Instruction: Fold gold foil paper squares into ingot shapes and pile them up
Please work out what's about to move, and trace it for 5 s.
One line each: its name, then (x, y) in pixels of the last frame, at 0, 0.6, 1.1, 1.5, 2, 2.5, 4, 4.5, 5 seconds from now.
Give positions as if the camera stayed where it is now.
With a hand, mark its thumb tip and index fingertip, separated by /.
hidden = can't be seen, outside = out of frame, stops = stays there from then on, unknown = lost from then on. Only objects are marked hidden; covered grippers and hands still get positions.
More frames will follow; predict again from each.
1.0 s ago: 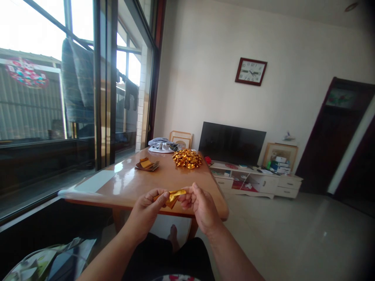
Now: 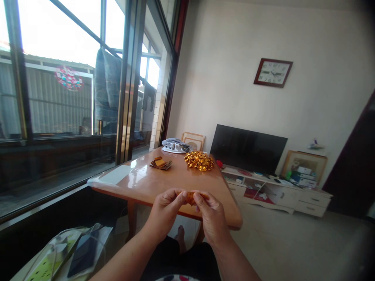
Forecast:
gold foil paper piece: (191, 198) (192, 198) (194, 194) (193, 189) (186, 190) (185, 196) (186, 194) (187, 205) (184, 207)
left hand: (189, 194)/(191, 198) (188, 194)/(193, 193) (183, 189)/(187, 194) (188, 184)/(188, 193) (178, 183)/(182, 188) (185, 195)/(185, 201) (187, 195)/(185, 201) (187, 200)/(186, 210) (187, 200)/(185, 208)
right hand: (197, 196)/(192, 194) (201, 193)/(196, 194) (206, 187)/(202, 195) (203, 184)/(196, 192) (200, 185)/(194, 194) (193, 191)/(187, 198) (193, 190)/(192, 191) (194, 200)/(193, 203) (194, 197)/(193, 204)

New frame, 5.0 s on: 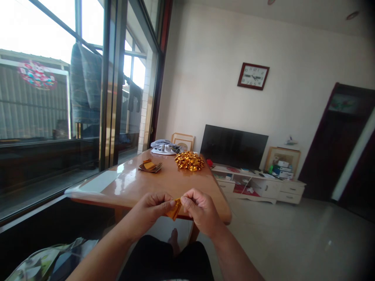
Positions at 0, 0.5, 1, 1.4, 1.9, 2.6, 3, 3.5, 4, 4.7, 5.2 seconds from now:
gold foil paper piece: (175, 208) (176, 207) (177, 204) (178, 204) (176, 203) (176, 200) (175, 201) (174, 204) (174, 209) (193, 197) (186, 193)
left hand: (177, 202)/(176, 210) (178, 203)/(176, 211) (173, 197)/(169, 201) (176, 199)/(174, 198) (173, 197)/(173, 199) (174, 193)/(173, 194) (175, 193)/(173, 197) (174, 194)/(172, 198) (174, 193)/(171, 203) (186, 213)/(193, 206) (184, 198)/(184, 199)
right hand: (185, 198)/(184, 205) (183, 198)/(182, 206) (184, 198)/(184, 189) (182, 199)/(181, 204) (182, 199)/(180, 203) (182, 198)/(180, 201) (180, 198)/(179, 202) (179, 199)/(177, 204) (178, 201)/(176, 206) (195, 193)/(194, 197) (207, 185)/(194, 193)

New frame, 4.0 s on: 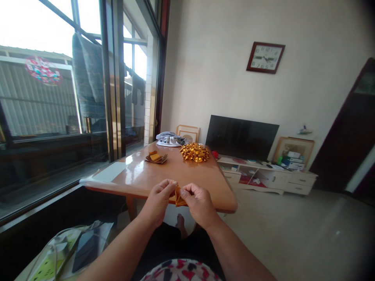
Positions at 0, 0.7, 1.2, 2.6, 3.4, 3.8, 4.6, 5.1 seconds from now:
gold foil paper piece: (179, 197) (197, 187) (190, 183) (173, 189) (180, 182) (182, 185) (186, 190) (185, 191)
left hand: (178, 183)/(176, 192) (190, 201)/(197, 195) (188, 187)/(188, 188) (171, 182)/(169, 186) (179, 186)/(174, 186) (181, 185)/(179, 188) (184, 183)/(182, 185) (185, 183)/(183, 188)
right hand: (182, 190)/(181, 195) (199, 183)/(198, 187) (211, 175)/(198, 183) (187, 190)/(186, 202) (190, 190)/(188, 191) (181, 198)/(180, 196) (194, 190)/(192, 192) (192, 191)/(192, 195)

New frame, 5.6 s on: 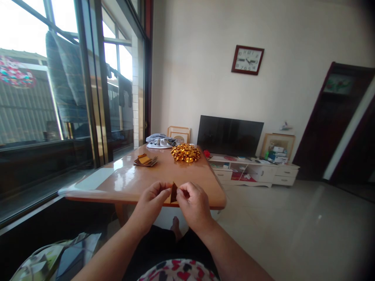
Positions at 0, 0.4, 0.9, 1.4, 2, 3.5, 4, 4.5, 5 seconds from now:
gold foil paper piece: (172, 194) (173, 197) (173, 198) (177, 203) (175, 207) (175, 215) (174, 215) (176, 213) (180, 205)
left hand: (173, 189)/(173, 187) (174, 189)/(171, 191) (175, 190)/(171, 192) (179, 193)/(175, 194) (181, 195)/(176, 198) (180, 202)/(178, 206) (180, 201)/(177, 205) (177, 199)/(177, 204) (178, 200)/(180, 203)
right hand: (182, 192)/(181, 195) (179, 194)/(178, 198) (179, 194)/(178, 198) (180, 191)/(179, 189) (181, 196)/(180, 194) (184, 202)/(184, 205) (184, 202)/(184, 206) (182, 199)/(182, 205) (184, 196)/(182, 203)

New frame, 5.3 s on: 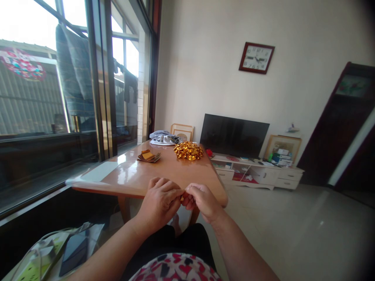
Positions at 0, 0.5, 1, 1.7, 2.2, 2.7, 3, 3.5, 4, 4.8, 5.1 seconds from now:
gold foil paper piece: (182, 200) (178, 202) (176, 203) (179, 198) (182, 196) (176, 194) (170, 194) (167, 192) (170, 198) (172, 194) (171, 195)
left hand: (180, 198)/(186, 196) (178, 194)/(182, 193) (181, 193)/(177, 199) (180, 191)/(178, 197) (181, 193)/(180, 194) (174, 191)/(172, 195) (172, 191)/(171, 193) (169, 191)/(166, 196) (169, 195)/(168, 199) (168, 191)/(168, 192) (168, 190)/(170, 187)
right hand: (188, 190)/(185, 198) (185, 191)/(184, 199) (185, 189)/(184, 198) (188, 185)/(188, 194) (189, 184)/(188, 192) (186, 184)/(185, 179) (176, 188)/(175, 194) (173, 190)/(170, 189) (172, 193)/(171, 195) (175, 190)/(174, 192) (174, 191)/(173, 193)

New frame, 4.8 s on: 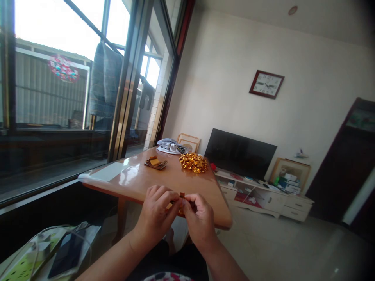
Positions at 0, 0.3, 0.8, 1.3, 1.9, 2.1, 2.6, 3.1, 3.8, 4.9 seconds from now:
gold foil paper piece: (182, 205) (180, 205) (180, 205) (179, 210) (179, 213) (179, 207) (181, 201) (182, 200) (184, 193) (183, 191)
left hand: (178, 201)/(179, 202) (179, 199)/(181, 197) (180, 199)/(180, 199) (181, 201)/(178, 205) (182, 198)/(179, 204) (178, 191)/(174, 200) (177, 191)/(177, 200) (180, 200)/(179, 202) (181, 197)/(180, 192) (177, 191)/(175, 189)
right hand: (185, 201)/(183, 202) (184, 202)/(182, 204) (186, 203)/(183, 204) (183, 206)/(181, 210) (183, 203)/(183, 208) (188, 201)/(185, 205) (188, 203)/(185, 206) (187, 203)/(184, 201) (190, 199)/(189, 191) (188, 199)/(188, 199)

